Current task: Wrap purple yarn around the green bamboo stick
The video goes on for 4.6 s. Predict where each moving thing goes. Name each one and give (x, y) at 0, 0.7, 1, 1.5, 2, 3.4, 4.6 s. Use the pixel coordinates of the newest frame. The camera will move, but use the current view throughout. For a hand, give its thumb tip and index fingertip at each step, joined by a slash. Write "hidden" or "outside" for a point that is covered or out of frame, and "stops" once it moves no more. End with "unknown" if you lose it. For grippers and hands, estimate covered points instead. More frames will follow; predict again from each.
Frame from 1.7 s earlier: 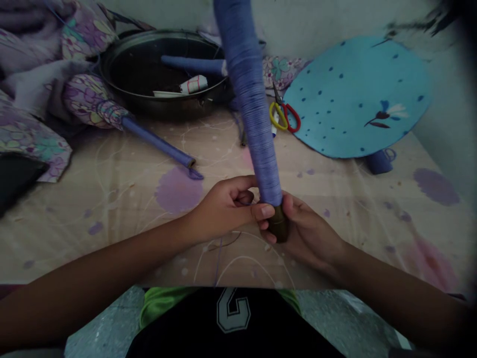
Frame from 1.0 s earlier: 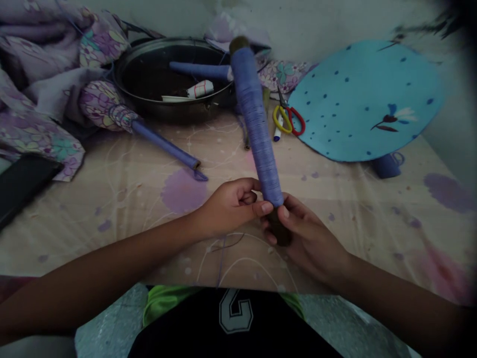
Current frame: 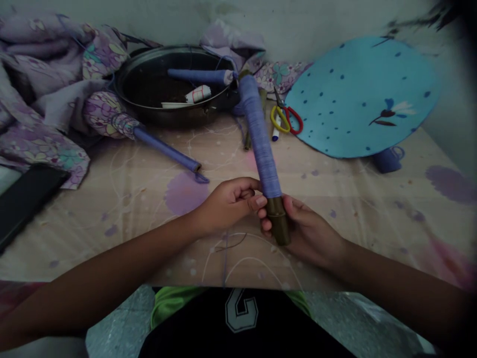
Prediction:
bamboo stick wrapped in purple yarn: (263, 156) (241, 124) (221, 123) (215, 121) (214, 128) (231, 138) (212, 141)
strand of purple yarn: (225, 253) (228, 247) (224, 251) (225, 252) (226, 249) (224, 242) (223, 247)
left hand: (275, 202)/(270, 200) (273, 198)/(272, 199) (271, 199)/(265, 195) (268, 199)/(265, 196) (269, 196)/(265, 186) (261, 183)/(256, 183) (266, 195)/(260, 196)
right hand: (283, 198)/(267, 205) (280, 194)/(265, 208) (290, 203)/(272, 191) (283, 194)/(264, 205) (283, 191)/(271, 214) (276, 197)/(267, 205) (279, 195)/(265, 204)

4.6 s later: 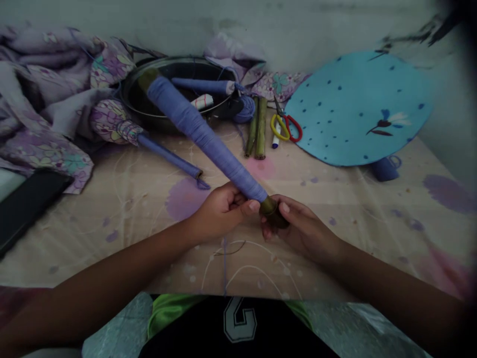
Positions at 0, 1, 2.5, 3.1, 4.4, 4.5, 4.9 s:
bamboo stick wrapped in purple yarn: (215, 149) (247, 161) (237, 155) (243, 161) (218, 136) (213, 138) (214, 140)
strand of purple yarn: (224, 255) (225, 246) (220, 241) (221, 246) stops
left hand: (267, 203)/(261, 203) (260, 194)/(257, 195) (252, 186)/(245, 186) (251, 185)/(247, 188) (244, 175)/(241, 179) (243, 175)/(238, 177) (242, 176)/(244, 175)
right hand: (280, 203)/(266, 211) (257, 198)/(256, 202) (258, 195)/(247, 193) (262, 191)/(244, 190) (260, 190)/(247, 191) (257, 194)/(252, 186) (263, 183)/(249, 199)

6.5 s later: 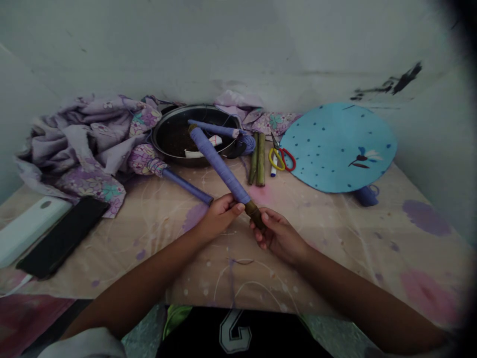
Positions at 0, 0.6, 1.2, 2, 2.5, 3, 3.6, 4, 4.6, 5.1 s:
bamboo stick wrapped in purple yarn: (226, 176) (221, 178) (225, 182) (222, 180) (223, 186) (223, 179) (236, 176) (237, 182) (229, 178) (236, 175)
right hand: (262, 216)/(255, 219) (260, 216)/(258, 214) (263, 221)/(260, 210) (261, 219)/(261, 209) (266, 208)/(256, 219) (254, 222)/(254, 223) (250, 226)/(251, 222) (254, 226)/(251, 225) (258, 222)/(254, 215) (262, 221)/(251, 222)

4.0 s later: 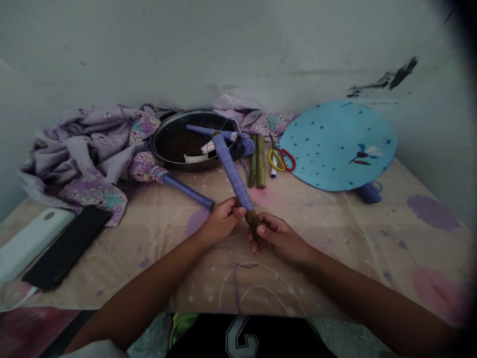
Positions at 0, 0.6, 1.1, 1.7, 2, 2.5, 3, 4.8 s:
bamboo stick wrapped in purple yarn: (238, 185) (229, 181) (236, 178) (244, 185) (244, 188) (252, 188) (252, 187) hidden
strand of purple yarn: (236, 268) (236, 269) (237, 269) (236, 268) (236, 268) (236, 269) (238, 269) (269, 222)
left hand: (249, 207)/(248, 210) (250, 213)/(246, 211) (253, 218)/(254, 214) (254, 214)/(251, 216) (255, 217)/(250, 218) (262, 221)/(257, 225) (264, 226)/(259, 224) (247, 228)/(244, 230)
right hand: (257, 229)/(253, 228) (261, 224)/(256, 217) (264, 224)/(253, 225) (262, 228)/(253, 224) (262, 227)/(250, 224) (261, 218)/(256, 225) (261, 220)/(257, 224) unknown

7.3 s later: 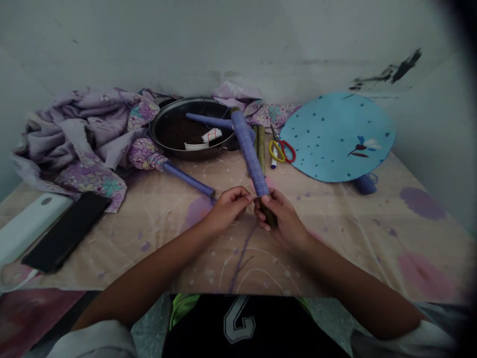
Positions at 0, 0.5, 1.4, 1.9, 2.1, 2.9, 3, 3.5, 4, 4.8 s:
bamboo stick wrapped in purple yarn: (253, 166) (248, 157) (228, 158) (237, 164) (244, 162) (229, 165) (231, 170) (229, 165) (246, 159) (236, 167)
left hand: (254, 198)/(247, 203) (258, 199)/(248, 194) (256, 208)/(254, 202) (259, 208)/(257, 204) (256, 203)/(258, 202) (256, 203)/(248, 201) (256, 204)/(249, 201) (255, 208)/(250, 202) (256, 202)/(247, 206) (257, 205)/(251, 201)
right hand: (264, 195)/(262, 198) (267, 194)/(255, 195) (263, 201)/(253, 210) (264, 202)/(256, 209) (266, 199)/(258, 208) (259, 205)/(252, 209) (261, 204)/(254, 210) (264, 199)/(253, 210) (262, 203)/(268, 197) (263, 201)/(252, 209)

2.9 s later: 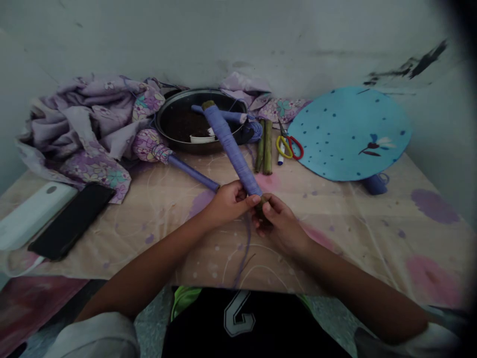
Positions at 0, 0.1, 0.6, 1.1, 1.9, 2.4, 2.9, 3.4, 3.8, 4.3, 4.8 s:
bamboo stick wrapped in purple yarn: (236, 159) (239, 164) (237, 158) (255, 153) (244, 161) (243, 156) (234, 154) (244, 155) (254, 156) (254, 150) (244, 155)
left hand: (263, 199)/(254, 197) (264, 200)/(255, 196) (263, 204)/(257, 197) (264, 197)/(253, 201) (264, 200)/(258, 197) (265, 204)/(260, 201) (267, 202)/(262, 195) (267, 201)/(263, 194) (265, 199)/(261, 196) (267, 203)/(265, 201) (262, 197)/(258, 198)
right hand: (267, 201)/(259, 205) (269, 200)/(261, 206) (272, 195)/(259, 205) (270, 199)/(276, 193) (271, 197)/(258, 205) (271, 199)/(259, 209) (271, 200)/(266, 199) (272, 196)/(265, 201) (271, 193)/(261, 203) (268, 195)/(259, 207) (267, 205)/(262, 200)

